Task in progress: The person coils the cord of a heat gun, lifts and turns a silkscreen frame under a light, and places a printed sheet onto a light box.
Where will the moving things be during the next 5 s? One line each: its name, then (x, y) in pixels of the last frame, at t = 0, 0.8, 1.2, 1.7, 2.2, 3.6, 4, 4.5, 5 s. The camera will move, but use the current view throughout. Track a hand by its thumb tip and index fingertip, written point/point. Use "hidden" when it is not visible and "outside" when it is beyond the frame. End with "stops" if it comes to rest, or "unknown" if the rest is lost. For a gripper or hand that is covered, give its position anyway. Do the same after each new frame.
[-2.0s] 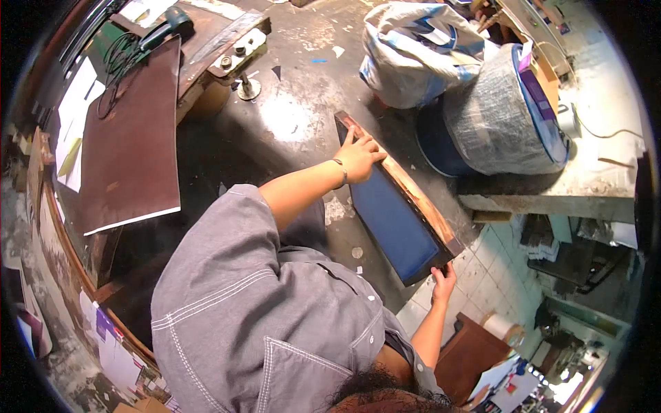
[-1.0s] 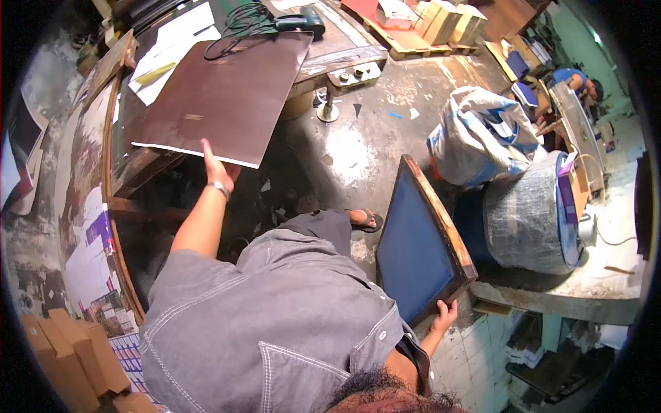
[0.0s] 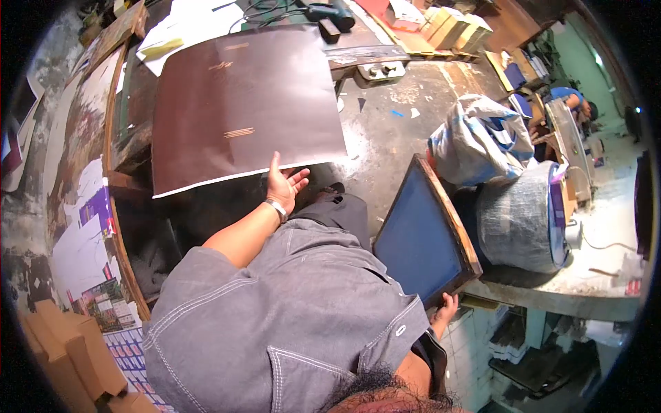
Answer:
wooden silkscreen frame with blue mesh: (424, 233) (418, 225) (420, 226) (421, 230) (419, 224) (419, 218) (428, 218) (430, 201) (416, 209)
left hand: (274, 153)/(290, 158) (257, 164)/(275, 174) (248, 174)/(253, 178) (283, 196)/(281, 201) (326, 219)/(313, 191) (435, 172)/(420, 166) (456, 181)/(439, 160) (436, 161)/(417, 157) (414, 165)/(397, 161)
right hand: (446, 294)/(452, 287) (449, 278)/(454, 272) (450, 277)/(457, 274) (449, 277)/(456, 274) (449, 271)/(453, 263) (428, 254)/(439, 247) (426, 257)/(438, 251) (432, 239)/(442, 239) (416, 249)/(431, 246)

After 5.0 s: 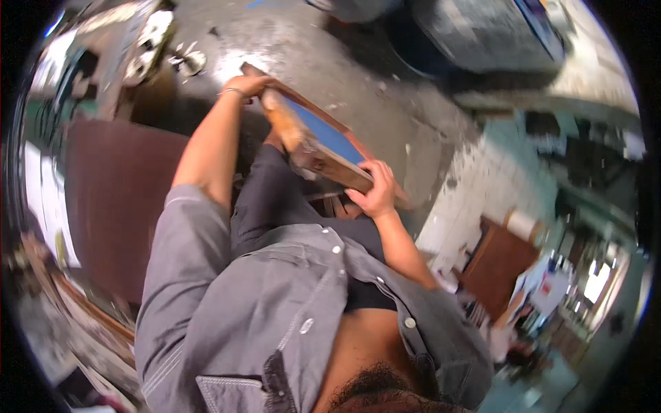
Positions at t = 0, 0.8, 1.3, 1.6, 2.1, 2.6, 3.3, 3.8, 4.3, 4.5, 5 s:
wooden silkscreen frame with blue mesh: (315, 134) (322, 141) (311, 135) (325, 132) (358, 143) (282, 221) (144, 160) (111, 185) (112, 238) (118, 247) (126, 241)
left hand: (276, 79)/(257, 92) (262, 67)/(254, 76) (255, 67)/(243, 75) (258, 61)/(243, 69) outside unknown
right hand: (345, 190)/(363, 168) (404, 192)/(401, 198) (401, 199)/(402, 206) (426, 206)/(425, 210) (437, 213)/(434, 208) (492, 190)/(486, 171) (510, 175)/(499, 151) (402, 80)/(401, 71) (269, 89)/(286, 72) (235, 104)/(251, 87) (228, 110)/(245, 93)

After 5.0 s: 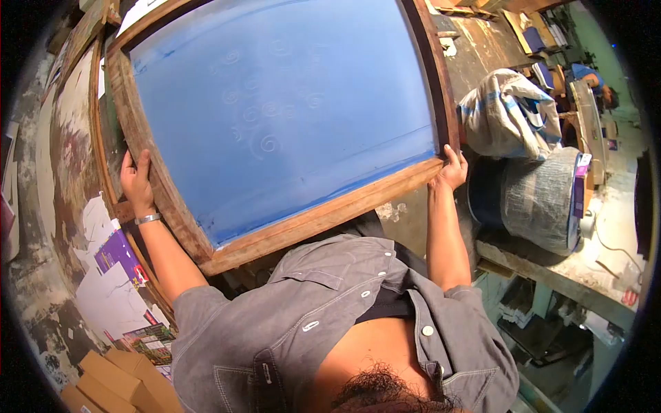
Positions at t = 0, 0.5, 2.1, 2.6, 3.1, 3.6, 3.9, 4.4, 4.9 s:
wooden silkscreen frame with blue mesh: (284, 116) (340, 103) (560, 296) (521, 291) (498, 253) (477, 225) (473, 211) (468, 212) (451, 202)
left hand: (144, 150)/(140, 141) (164, 111)/(150, 96) (594, 316)/(618, 308) (550, 278)/(562, 301) (514, 227)/(526, 256) (479, 215)/(496, 237) (476, 206)/(495, 227) (470, 204)/(498, 212) (428, 192)/(441, 168)
right hand: (446, 146)/(457, 148) (484, 175)/(486, 174) (455, 269)/(433, 252) (468, 312)/(466, 297) (441, 325)/(438, 315) (459, 311)/(455, 304) (464, 297)/(459, 292) (466, 279)/(459, 278) (468, 277)/(463, 276)

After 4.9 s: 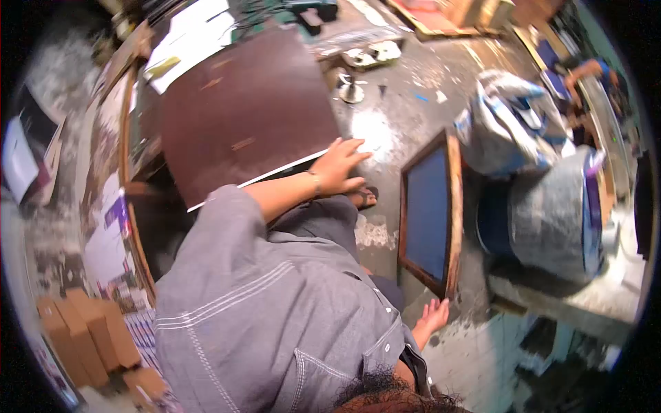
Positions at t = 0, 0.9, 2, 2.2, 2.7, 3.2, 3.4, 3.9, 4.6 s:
wooden silkscreen frame with blue mesh: (429, 214) (432, 219) (425, 216) (426, 215) (432, 211) (433, 214) (426, 220) (420, 225) (426, 220)
dark brown printed sheet: (246, 116) (231, 123) (115, 89) (144, 82) (198, 61) (195, 53) stops
left hand: (361, 182)/(371, 155) (214, 184)/(221, 184) (135, 90)/(138, 78) (154, 77)/(159, 69) (163, 86)/(164, 90) (280, 128)/(276, 118) (331, 138)/(332, 128) (409, 178)/(408, 184) (429, 183)/(429, 184)
right hand: (447, 300)/(445, 301) (458, 296)/(452, 296) (450, 299)/(449, 301) (450, 299)/(449, 301) (452, 300)/(448, 301) (441, 298)/(438, 300) (432, 298)/(431, 299) (423, 300)/(420, 303) (425, 314)/(422, 313)

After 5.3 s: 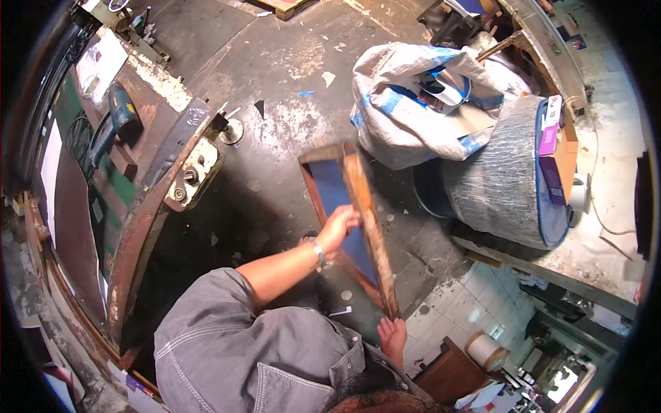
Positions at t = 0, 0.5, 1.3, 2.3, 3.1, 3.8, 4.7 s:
wooden silkscreen frame with blue mesh: (353, 225) (322, 137) (304, 50) (210, 43) (200, 68) (199, 80) (150, 69)
left hand: (353, 210)/(355, 208) (311, 109)/(309, 110) (269, 14)/(279, 24) (163, 23)/(178, 28) (151, 42)/(157, 53) (148, 51)/(153, 61) outside
right hand: (397, 320)/(397, 317) (376, 240)/(379, 243) (351, 138)/(353, 137) (248, 74)/(256, 74) (223, 86)/(233, 84) (216, 102)/(228, 98) outside

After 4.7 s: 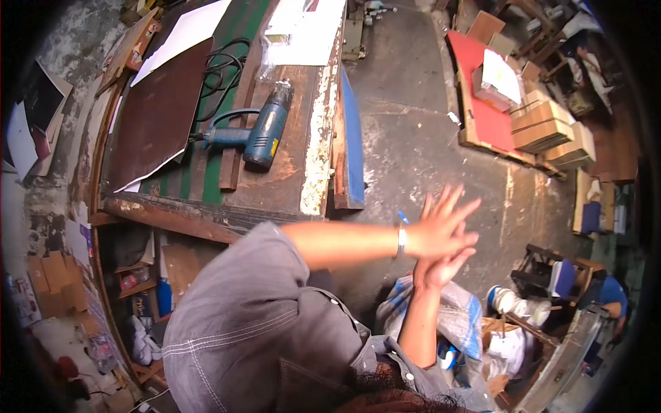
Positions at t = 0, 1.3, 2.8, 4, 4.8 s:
left hand: (474, 240)/(472, 203) (460, 386)/(526, 339) (445, 358)/(501, 330) (441, 377)/(498, 296) (399, 412)/(493, 365)
right hand: (470, 252)/(455, 225) (521, 384)/(541, 299) (522, 379)/(522, 289) (478, 333)/(472, 272) (457, 370)/(475, 301)

